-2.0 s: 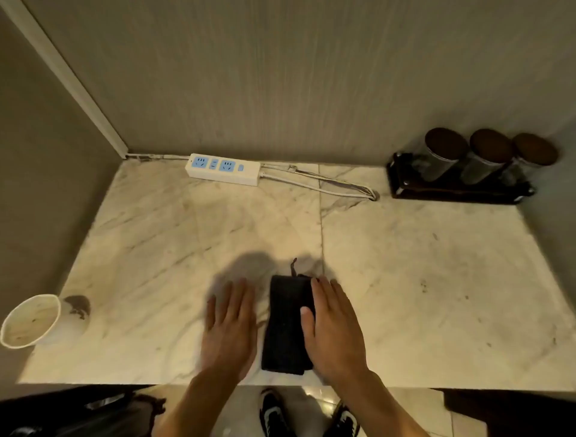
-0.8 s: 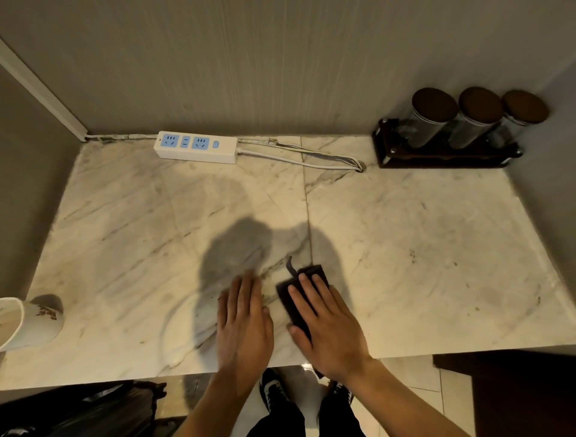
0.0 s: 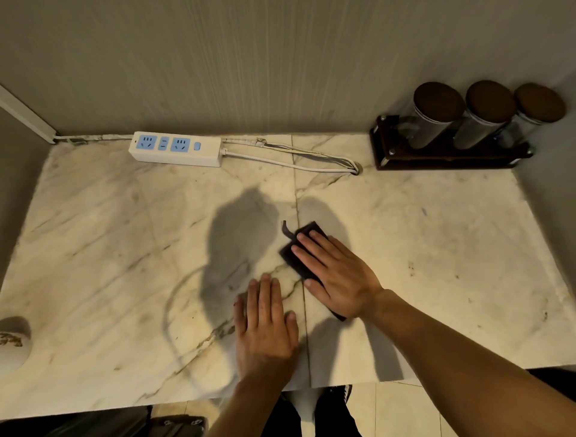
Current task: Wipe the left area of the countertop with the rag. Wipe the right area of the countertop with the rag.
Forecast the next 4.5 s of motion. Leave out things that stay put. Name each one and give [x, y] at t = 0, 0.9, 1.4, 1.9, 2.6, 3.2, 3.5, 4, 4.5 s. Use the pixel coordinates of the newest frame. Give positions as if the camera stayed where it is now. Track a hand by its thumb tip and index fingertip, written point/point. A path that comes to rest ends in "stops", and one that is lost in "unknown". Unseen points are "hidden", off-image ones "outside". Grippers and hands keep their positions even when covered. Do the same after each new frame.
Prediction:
dark folded rag: [321, 269] [332, 211] [349, 239] [362, 295] [388, 336] [387, 278] [383, 246] [389, 210] [405, 228]
left hand: [288, 309]/[271, 285] [289, 314]/[272, 283] [289, 313]/[271, 283] [289, 311]/[270, 280] [330, 296]/[310, 268] stops
right hand: [306, 279]/[298, 245] [316, 202]/[328, 178] [335, 226]/[354, 204] [347, 283]/[367, 259] [368, 344]/[364, 305] [371, 287]/[362, 253] [365, 250]/[359, 218] [373, 200]/[381, 175] [394, 216]/[415, 201]

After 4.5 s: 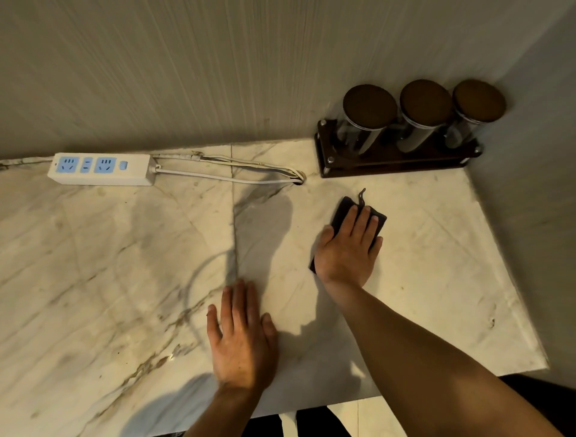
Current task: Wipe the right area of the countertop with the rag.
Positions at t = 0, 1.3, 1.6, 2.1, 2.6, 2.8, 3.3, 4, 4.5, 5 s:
dark folded rag: [347, 240] [372, 358] [383, 348] [379, 290] [376, 229] [376, 213] [390, 220] [403, 275] [421, 334] [449, 351]
left hand: [264, 317]/[246, 289] [292, 317]/[276, 288] [313, 304]/[296, 275] [314, 301]/[295, 274] [313, 304]/[293, 276] [314, 304]/[293, 275] [312, 304]/[293, 276] [315, 302]/[295, 275] [315, 303]/[297, 277] [363, 302]/[344, 272]
right hand: [335, 228]/[358, 210] [349, 361]/[351, 318] [368, 358]/[352, 319] [365, 301]/[350, 266] [358, 226]/[356, 196] [362, 204]/[368, 178] [379, 207]/[400, 190] [392, 262]/[417, 243] [402, 318]/[430, 293] [428, 354]/[423, 312]

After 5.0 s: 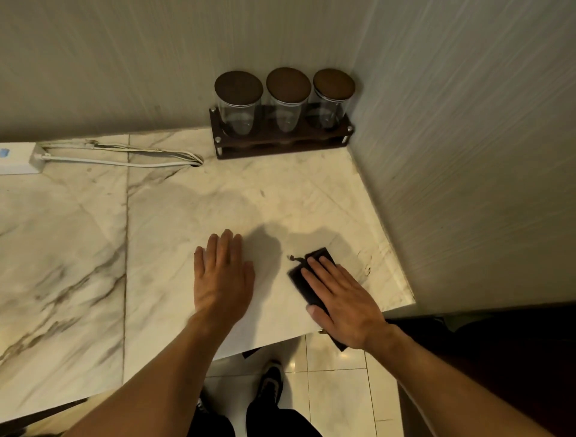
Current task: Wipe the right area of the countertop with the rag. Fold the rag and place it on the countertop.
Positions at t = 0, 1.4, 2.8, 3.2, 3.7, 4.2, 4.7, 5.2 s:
dark folded rag: [327, 296] [324, 178] [356, 244] [370, 274] [387, 301] [403, 363] [228, 380] [76, 356]
left hand: [246, 261]/[234, 239] [256, 264]/[236, 244] [255, 264]/[236, 240] [255, 260]/[235, 236] [231, 266]/[221, 248] [219, 320]/[219, 289] [175, 300]/[191, 306] [11, 338]/[30, 337]
right hand: [309, 302]/[306, 266] [312, 169]/[320, 151] [349, 237]/[367, 220] [363, 267]/[379, 248] [385, 301]/[389, 277] [404, 344]/[389, 329] [241, 316]/[193, 345] [124, 286]/[79, 329]

